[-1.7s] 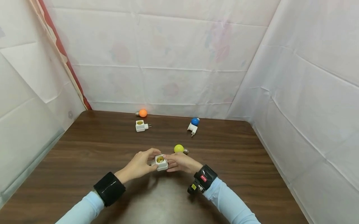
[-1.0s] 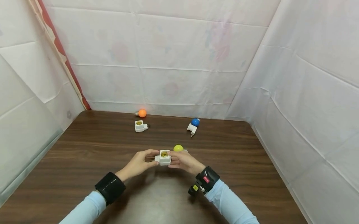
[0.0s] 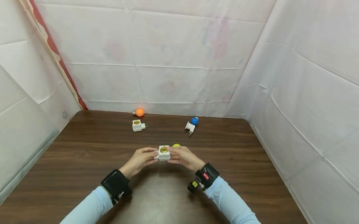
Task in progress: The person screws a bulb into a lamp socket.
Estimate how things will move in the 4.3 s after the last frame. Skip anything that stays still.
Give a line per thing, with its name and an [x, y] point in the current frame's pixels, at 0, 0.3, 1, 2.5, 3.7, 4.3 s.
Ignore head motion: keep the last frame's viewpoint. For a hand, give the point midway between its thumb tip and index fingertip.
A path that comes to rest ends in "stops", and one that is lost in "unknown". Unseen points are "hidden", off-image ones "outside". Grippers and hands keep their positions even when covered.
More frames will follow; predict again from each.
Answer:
white plug-in lamp socket: [164, 153] [165, 152] [162, 149] [160, 152] [169, 150] [172, 149]
yellow light bulb: [177, 146] [177, 146] [176, 149] [178, 144] [170, 139] [173, 137]
left hand: [153, 153] [154, 151] [150, 149] [149, 151] [158, 147] [161, 146]
right hand: [161, 150] [162, 150] [169, 143] [171, 143] [164, 138] [167, 136]

